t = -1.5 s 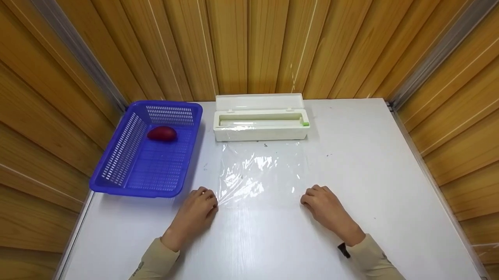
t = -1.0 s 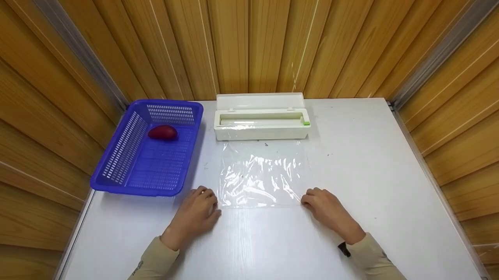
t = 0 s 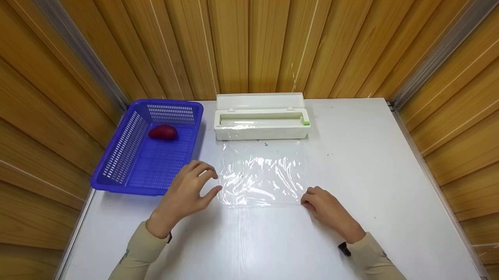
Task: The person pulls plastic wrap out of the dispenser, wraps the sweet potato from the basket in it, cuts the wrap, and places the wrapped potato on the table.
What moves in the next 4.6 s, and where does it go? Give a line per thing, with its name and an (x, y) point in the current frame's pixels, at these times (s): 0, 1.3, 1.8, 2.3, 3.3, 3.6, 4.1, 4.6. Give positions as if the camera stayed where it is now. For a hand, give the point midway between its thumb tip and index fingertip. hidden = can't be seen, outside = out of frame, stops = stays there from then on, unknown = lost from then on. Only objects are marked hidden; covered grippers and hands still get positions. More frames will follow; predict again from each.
left hand: (222, 186) (193, 133) (188, 128) (184, 124) (180, 119) (180, 120) (178, 125) (176, 131)

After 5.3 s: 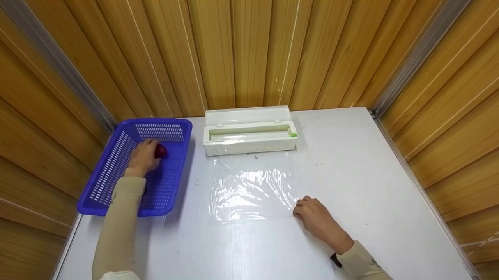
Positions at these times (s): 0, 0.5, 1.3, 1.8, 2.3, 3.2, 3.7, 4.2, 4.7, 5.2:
red-purple sweet potato: (156, 151) (157, 151) (157, 152) (155, 153) (153, 150) (152, 147) (152, 147) (154, 148) (159, 146) (167, 146)
left hand: (163, 152) (162, 152) (161, 155) (158, 155) (158, 153) (157, 149) (157, 150) (160, 150) (166, 148) (173, 146)

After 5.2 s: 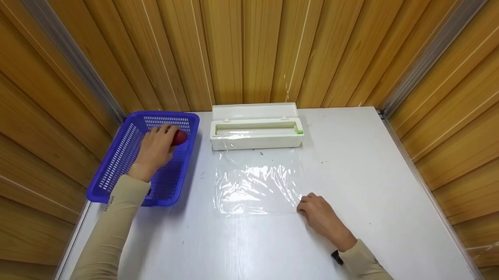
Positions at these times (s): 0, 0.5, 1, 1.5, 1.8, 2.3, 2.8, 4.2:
red-purple sweet potato: (175, 138) (182, 138) (189, 139) (196, 140) (200, 142) (207, 144) (213, 147) (231, 152)
left hand: (180, 139) (189, 139) (195, 141) (201, 142) (205, 143) (213, 146) (219, 148) (237, 152)

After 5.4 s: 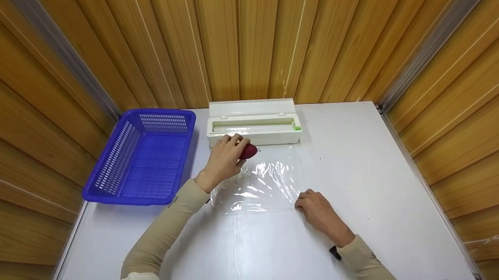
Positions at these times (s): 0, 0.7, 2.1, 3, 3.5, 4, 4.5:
red-purple sweet potato: (245, 151) (250, 155) (257, 162) (258, 166) (259, 168) stops
left hand: (251, 153) (256, 157) (264, 164) (267, 168) stops

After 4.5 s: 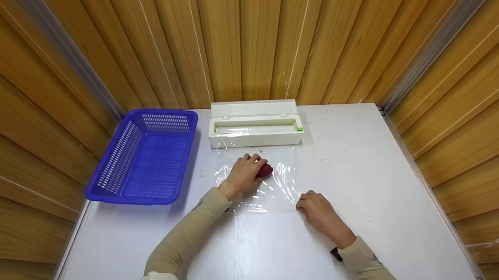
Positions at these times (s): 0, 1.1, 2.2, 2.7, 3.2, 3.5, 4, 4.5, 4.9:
left hand: (268, 172) (267, 174) (246, 183) (235, 195) (231, 212) (228, 213) (225, 213) (223, 210) (223, 207)

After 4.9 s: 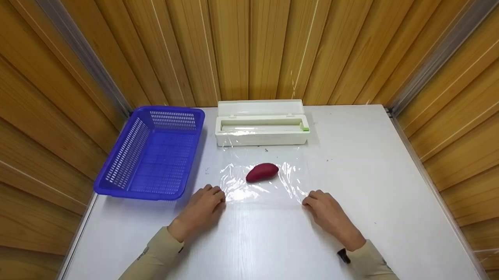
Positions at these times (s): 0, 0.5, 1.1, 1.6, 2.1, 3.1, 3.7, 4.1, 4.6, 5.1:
clear plastic wrap sheet: (262, 176) (262, 173) (263, 170) (262, 167) stops
left hand: (228, 205) (227, 200) (226, 191) (226, 183) (225, 177) (225, 166) (226, 162) (226, 162) (227, 164) (227, 167)
right hand: (309, 208) (310, 204) (311, 195) (312, 186) (311, 177) (305, 162) (302, 160) (301, 161) (300, 164) (300, 168)

